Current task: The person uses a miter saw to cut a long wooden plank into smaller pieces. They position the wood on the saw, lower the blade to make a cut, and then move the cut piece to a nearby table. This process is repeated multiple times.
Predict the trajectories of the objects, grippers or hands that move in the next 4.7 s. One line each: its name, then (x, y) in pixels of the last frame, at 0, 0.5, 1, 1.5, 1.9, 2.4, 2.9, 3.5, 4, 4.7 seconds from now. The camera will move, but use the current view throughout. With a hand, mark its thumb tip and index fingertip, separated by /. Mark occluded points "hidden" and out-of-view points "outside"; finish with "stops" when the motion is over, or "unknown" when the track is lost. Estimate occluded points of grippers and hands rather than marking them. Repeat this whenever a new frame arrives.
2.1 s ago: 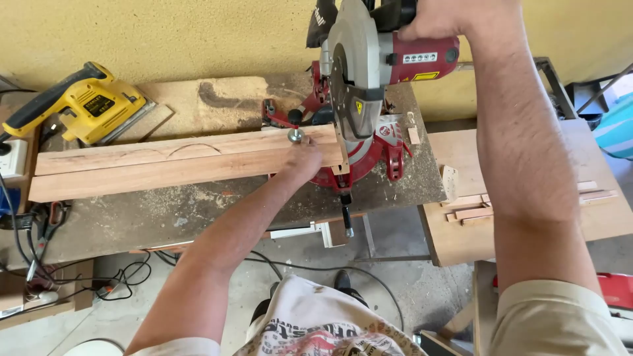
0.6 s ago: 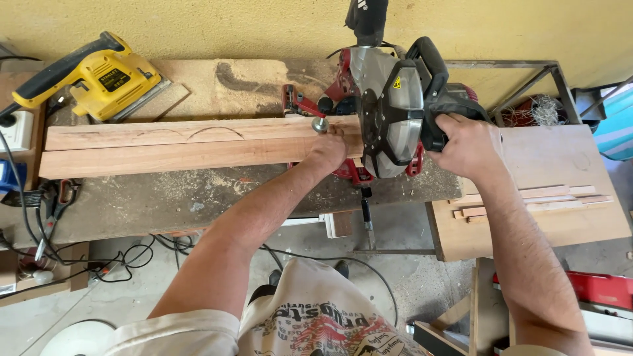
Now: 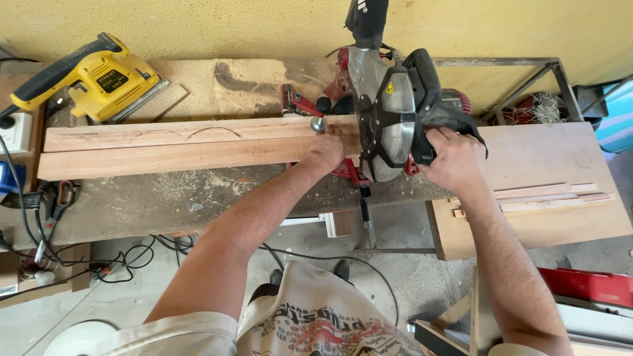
red and grey miter saw head: (404, 117) (402, 119) (422, 53) (416, 42) stops
long pale wooden plank: (198, 155) (199, 155) (203, 156) (212, 153) (216, 154) (214, 157) (205, 154) (3, 162) (183, 206) (206, 157)
small wooden offcut: hidden hidden (424, 160) (406, 157) (437, 154) (430, 156) stops
left hand: (341, 145)/(338, 140) (343, 144)/(338, 137) (325, 153)/(329, 128) (329, 159)/(330, 142) (326, 162)/(327, 143) (326, 152)/(329, 142) (163, 157)/(177, 158) (48, 158)/outside (225, 205)/(243, 184) (240, 161)/(259, 148)
right hand: (417, 158)/(429, 140) (412, 169)/(421, 151) (461, 34)/(479, 1) (397, 167)/(399, 146) (434, 157)/(440, 149) (341, 166)/(348, 137) (341, 159)/(346, 134) (238, 254)/(238, 229) (350, 199)/(371, 155) (333, 167)/(356, 128)

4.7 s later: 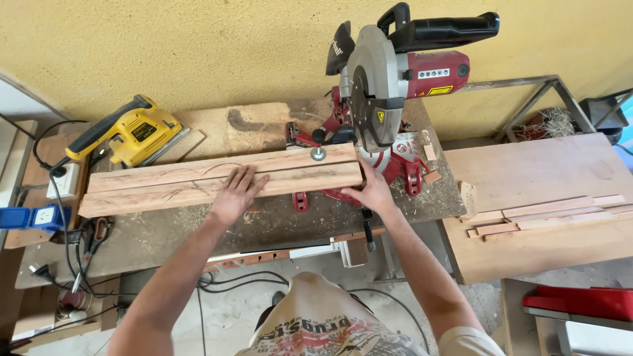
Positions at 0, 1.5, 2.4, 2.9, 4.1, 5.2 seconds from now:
long pale wooden plank: (224, 190) (225, 187) (234, 183) (235, 183) (233, 184) (231, 186)
left hand: (253, 192)/(269, 179) (257, 190)/(266, 175) (106, 196)/(90, 190) stops
right hand: (339, 192)/(357, 156) (343, 183)/(351, 160) (345, 184)/(351, 159) (344, 184)/(357, 157) (346, 184)/(353, 159) (347, 184)/(346, 161)

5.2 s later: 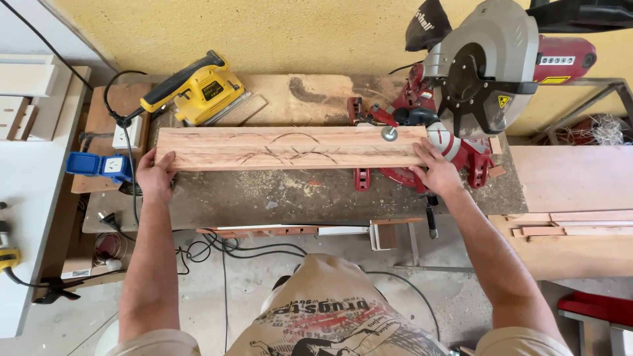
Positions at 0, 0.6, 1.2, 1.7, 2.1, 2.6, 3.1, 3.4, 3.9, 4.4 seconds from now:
red and grey miter saw head: (514, 61) (514, 61) (514, 61) (514, 61) (514, 61) (514, 61) (514, 61) (514, 61) (514, 61) (508, 73)
left hand: (171, 151)/(155, 148) (170, 152)/(156, 148) (170, 154)/(154, 146) (172, 145)/(156, 148) (163, 140)/(154, 145) (160, 140)/(138, 146) (382, 176)/(383, 148) (393, 174)/(394, 137) (393, 176)/(397, 141) (411, 177)/(410, 140)
right hand: (411, 168)/(414, 145) (411, 169)/(418, 142) (411, 169)/(417, 143) (413, 170)/(419, 143) (405, 167)/(414, 142) (406, 167)/(414, 142) (404, 171)/(412, 144) (403, 171)/(409, 145) (421, 178)/(420, 153) (548, 54)/(570, 51)

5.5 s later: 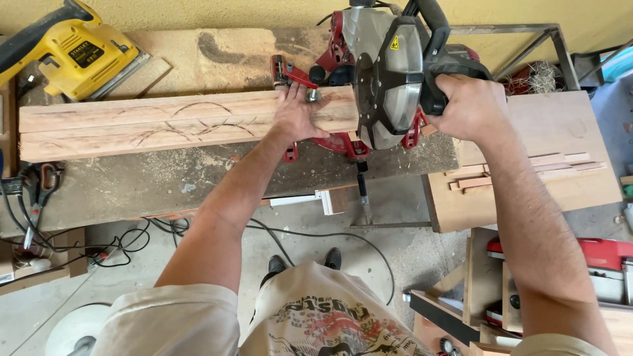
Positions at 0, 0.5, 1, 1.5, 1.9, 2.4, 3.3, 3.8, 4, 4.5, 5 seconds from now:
red and grey miter saw head: (413, 77) (411, 77) (405, 82) (404, 87) (400, 87) (402, 62) (406, 9) stops
long pale wooden plank: (190, 133) (188, 132) (187, 132) (186, 132) (185, 132) (195, 135) (201, 127) (196, 135) (197, 132) (191, 141) (321, 202)
small wooden offcut: hidden hidden hidden hidden hidden (404, 118) (439, 143) (434, 146) stops
left hand: (329, 139)/(331, 101) (328, 138)/(328, 101) (327, 139)/(328, 100) (327, 139)/(328, 101) (327, 139)/(328, 101) (335, 140)/(335, 97) (322, 138)/(322, 98) (318, 142)/(321, 103) (308, 137)/(303, 110) (167, 141)/(173, 140) (336, 238)/(340, 208)
right hand: (431, 114)/(447, 103) (423, 115)/(438, 102) (420, 122)/(431, 106) (412, 131)/(424, 111) (409, 143)/(420, 117) unknown

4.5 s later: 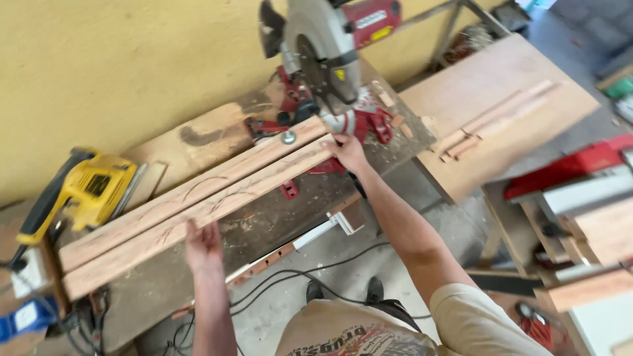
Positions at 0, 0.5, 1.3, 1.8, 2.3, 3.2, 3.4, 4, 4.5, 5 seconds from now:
long pale wooden plank: (206, 215) (331, 213) outside (625, 304) outside outside outside outside hidden hidden
long reddish wooden plank with dark marks: (593, 291) (593, 291) outside outside outside (511, 319) (432, 325) (299, 323) (259, 246) (218, 207)
left hand: (187, 222)/(192, 221) (350, 228)/(343, 204) (590, 334)/(575, 312) (592, 311)/(570, 270) (597, 305)/(575, 281) outside outside outside outside (76, 281)/(71, 286)
right hand: (323, 145)/(326, 139) (423, 310)/(428, 286) outside (595, 325)/(562, 330) (619, 331)/(609, 334) outside (601, 287)/(597, 286) (447, 212)/(441, 202) (378, 157)/(373, 141) (331, 151)/(330, 126)

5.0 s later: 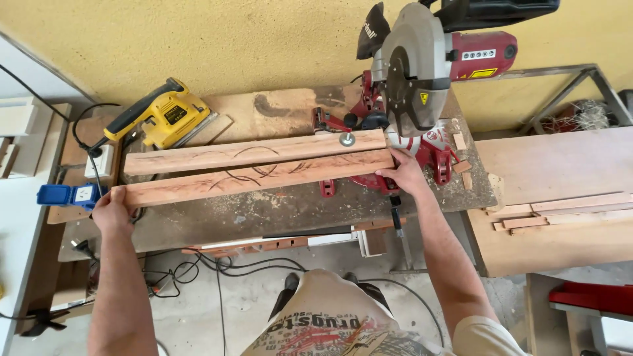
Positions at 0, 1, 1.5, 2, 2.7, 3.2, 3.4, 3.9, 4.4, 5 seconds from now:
red and grey miter saw head: (438, 57) (438, 57) (438, 57) (438, 57) (438, 57) (438, 57) (438, 57) (438, 57) (447, 68) (444, 96)
long reddish wooden plank with dark marks: (255, 178) (262, 168) (262, 166) (253, 168) (252, 168) (250, 168) (253, 168) (259, 169) (259, 172) (254, 171)
left hand: (121, 188)/(116, 190) (136, 170)/(128, 169) (133, 164)/(129, 169) (131, 167)/(123, 172) (135, 156)/(123, 158) (361, 175)/(357, 146) (369, 175)/(356, 133) (371, 176)/(363, 137) (384, 174)/(371, 134) (383, 174)/(370, 134)
right hand: (378, 172)/(387, 148) (375, 170)/(386, 145) (378, 169)/(382, 144) (378, 169)/(384, 145) (379, 169)/(386, 144) (376, 171)/(380, 146) (375, 172)/(377, 146) (412, 160)/(410, 146) (474, 39)/(497, 32) (468, 109)/(474, 98)

